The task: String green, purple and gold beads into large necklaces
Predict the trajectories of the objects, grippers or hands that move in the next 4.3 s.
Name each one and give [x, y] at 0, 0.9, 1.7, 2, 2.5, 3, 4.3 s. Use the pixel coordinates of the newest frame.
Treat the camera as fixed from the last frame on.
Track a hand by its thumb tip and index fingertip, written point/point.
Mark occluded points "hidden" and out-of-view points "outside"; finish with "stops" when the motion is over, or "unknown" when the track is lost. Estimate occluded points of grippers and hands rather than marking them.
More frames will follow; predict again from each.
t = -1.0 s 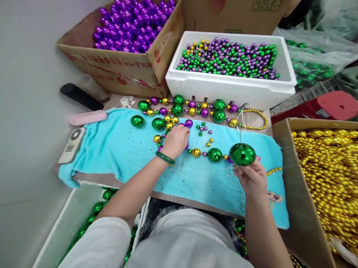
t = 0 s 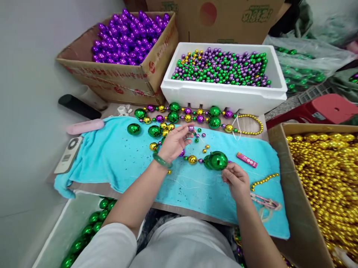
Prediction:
long needle with thread: [202, 144] [196, 147] [196, 158] [198, 159] [206, 147] [200, 155] [190, 159]
large green bead: [218, 161] [212, 161] [202, 171] [198, 176] stops
small lilac bead: [191, 129] [181, 134] [196, 166] [202, 178] [210, 180] stops
medium gold bead: hidden hidden hidden hidden [163, 126] [169, 130] [170, 133]
left hand: [191, 128]/[194, 125] [180, 131]/[185, 129] [197, 151]/[200, 154] [199, 148]/[201, 151] [162, 130]/[164, 131] [174, 134]/[171, 130] [164, 126]/[173, 125]
right hand: [224, 169]/[225, 172] [219, 170]/[220, 174] [207, 180]/[209, 180] [203, 171]/[203, 167] [213, 170]/[212, 168] [208, 174]/[207, 175] [204, 178]/[205, 179]

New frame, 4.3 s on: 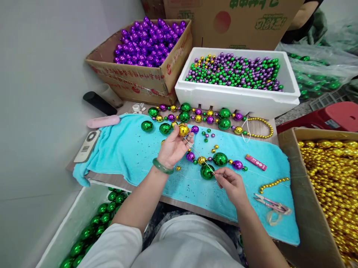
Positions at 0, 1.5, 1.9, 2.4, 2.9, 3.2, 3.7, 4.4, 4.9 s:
long needle with thread: [200, 156] [213, 148] [221, 145] [211, 145] [210, 144] [214, 143] [210, 145] [207, 149] [215, 129]
medium gold bead: [183, 130] [221, 159] [228, 159] [222, 161] [221, 160] [223, 160] [222, 161] [217, 163] [227, 158]
small green bead: hidden [206, 139] [202, 134] [197, 128] [202, 134] [217, 152] [216, 153] [210, 157] [222, 149]
medium purple bead: [195, 130] [195, 130] [195, 130] [195, 130] [196, 130] [196, 130] [194, 123] [195, 127] [220, 140]
left hand: [179, 123]/[187, 123] [207, 139]/[209, 138] [208, 142]/[210, 140] [197, 125]/[199, 125] [201, 133]/[200, 122] [196, 127]/[199, 124] [197, 122]/[195, 117] [194, 121]/[190, 122] [215, 139]/[216, 134]
right hand: [214, 174]/[214, 176] [224, 167]/[223, 168] [231, 168]/[230, 168] [227, 169]/[226, 171] [225, 168]/[225, 170] [227, 167]/[227, 169] [227, 168]/[227, 171] [221, 170]/[221, 172] [230, 166]/[230, 168]

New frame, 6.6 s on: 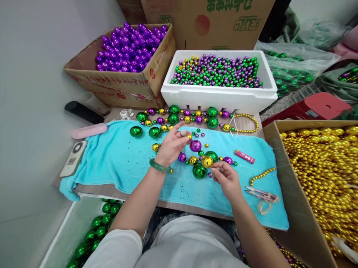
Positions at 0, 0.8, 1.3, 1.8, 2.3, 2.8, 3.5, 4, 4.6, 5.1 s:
partly strung bead necklace: [182, 157] [191, 165] [181, 162] [170, 157] [180, 158] stops
long needle with thread: [201, 153] [201, 138] [266, 157] [245, 155] [233, 154] [192, 164] [194, 161] [196, 160] [200, 160] [203, 160]
medium gold bead: [208, 162] [214, 185] [193, 182] [173, 179] [154, 176] stops
small green bead: [201, 153] hidden hidden [165, 175] stops
medium purple bead: [195, 146] [208, 183] [213, 182] [173, 175] stops
small gold bead: [190, 137] [210, 179] [219, 180] [182, 175] stops
large green bead: [154, 132] [154, 132] [154, 132] [154, 132] [154, 133] [158, 135] [164, 135] [176, 143] [181, 145] [185, 145]
left hand: [188, 137]/[186, 124] [202, 131]/[203, 131] [220, 192]/[225, 175] [175, 176]/[177, 174] [156, 138]/[154, 127] [153, 129]/[160, 129] [155, 129]/[168, 132] [166, 137]/[176, 135] [174, 144]/[183, 134] [179, 145]/[187, 134]
right hand: [211, 168]/[213, 168] [211, 170]/[211, 170] [259, 163]/[256, 165] [356, 184]/[355, 180] [232, 171]/[230, 169] [202, 175]/[202, 177] [206, 174]/[205, 176] [205, 172]/[205, 173] [210, 169]/[210, 171] [212, 167]/[212, 170]

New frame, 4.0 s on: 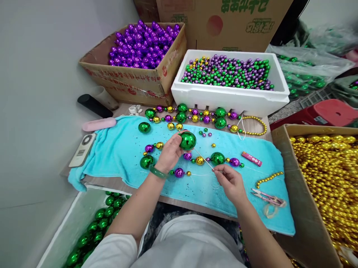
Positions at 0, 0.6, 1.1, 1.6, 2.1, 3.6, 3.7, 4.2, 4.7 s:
long needle with thread: [205, 159] [209, 159] [212, 159] [213, 140] [217, 140] [212, 139] [213, 139] [210, 140] [202, 143]
large green bead: [187, 141] [198, 141] [205, 141] [227, 156] [230, 157] [224, 158] [226, 158] [225, 159] [220, 160]
small lilac bead: [204, 135] [204, 135] [204, 135] [204, 135] hidden [214, 147] [216, 148] [214, 148] [206, 150]
medium gold bead: [180, 127] [180, 127] [180, 127] [180, 127] [180, 127] [180, 127] [180, 127] [179, 124] [189, 129]
left hand: [178, 133]/[186, 133] [188, 140]/[195, 133] [193, 142]/[199, 132] [205, 138]/[207, 138] [207, 135]/[209, 136] [195, 136]/[196, 134] [185, 130]/[187, 129] [181, 129]/[184, 123] [185, 123]/[191, 128]
right hand: [214, 171]/[213, 173] [219, 169]/[218, 171] [221, 167]/[220, 170] [228, 165]/[229, 170] [232, 166]/[232, 171] [226, 165]/[228, 171] [227, 165]/[230, 171] [228, 166]/[230, 172] [225, 168]/[226, 173]

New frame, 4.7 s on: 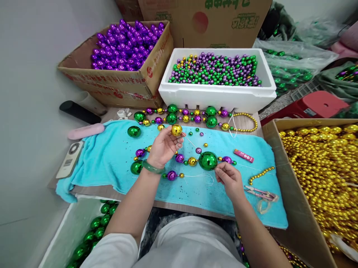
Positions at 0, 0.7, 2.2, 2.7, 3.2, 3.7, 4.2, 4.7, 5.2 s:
partly strung bead necklace: [179, 158] [179, 158] [179, 158] [179, 158] [179, 158] [179, 158] [166, 153] stops
long needle with thread: [192, 144] [191, 142] [194, 146] [197, 154] [201, 148] [211, 149] [239, 150] [275, 137] [319, 121]
large green bead: [208, 161] [208, 160] [207, 161] [208, 167] [206, 182] [206, 182] [188, 179] [177, 177] [168, 176]
small lilac bead: [199, 150] [198, 150] [197, 151] [199, 156] hidden hidden hidden hidden [172, 167]
medium gold bead: [177, 130] [174, 130] [186, 139] [193, 151] [207, 165] [210, 176] [209, 173] [206, 177] [177, 171]
left hand: [172, 125]/[179, 130] [170, 124]/[179, 130] [182, 135]/[184, 137] [191, 143]/[194, 142] [209, 149]/[212, 152] [219, 145]/[220, 148] [219, 178]/[219, 163] [213, 184]/[210, 161] [172, 180]/[173, 171]
right hand: [215, 168]/[217, 173] [216, 167]/[217, 172] [214, 168]/[215, 170] [214, 173]/[214, 165] [216, 167]/[214, 159] [208, 165]/[207, 164] [222, 158]/[216, 159] [237, 155]/[232, 156] [305, 160]/[299, 163]

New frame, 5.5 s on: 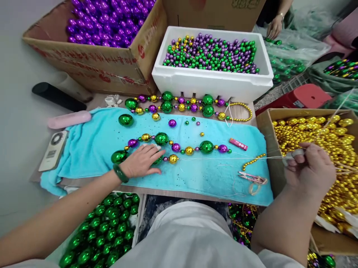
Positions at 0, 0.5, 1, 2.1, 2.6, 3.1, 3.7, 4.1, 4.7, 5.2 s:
partly strung bead necklace: [162, 140] [177, 140] stops
long needle with thread: [337, 111] [233, 115] [201, 137] [203, 139] [208, 126] [199, 137] [198, 138] [199, 138] [199, 138] [208, 123]
small green bead: [187, 121] [186, 120] [185, 118] [188, 124] [220, 143] hidden hidden hidden hidden [219, 144]
medium purple bead: [172, 123] [172, 123] hidden hidden [172, 120] [177, 116] [178, 117] [179, 117] [179, 117] [216, 136]
left hand: [163, 170]/[165, 152] [189, 125]/[192, 124] [182, 116]/[186, 114] [191, 131]/[185, 115] [175, 124]/[177, 120] [175, 113]/[177, 113] [178, 116]/[175, 112] [178, 116]/[175, 112] [182, 119]/[175, 109] [202, 131]/[204, 126]
right hand: [307, 145]/[302, 146] [233, 142]/[230, 138] [213, 151]/[208, 153] [214, 150]/[212, 152] [222, 147]/[221, 149] [214, 151]/[212, 153] [213, 153]/[210, 155] [214, 153]/[212, 156] [213, 152]/[210, 155] [222, 149]/[218, 151]

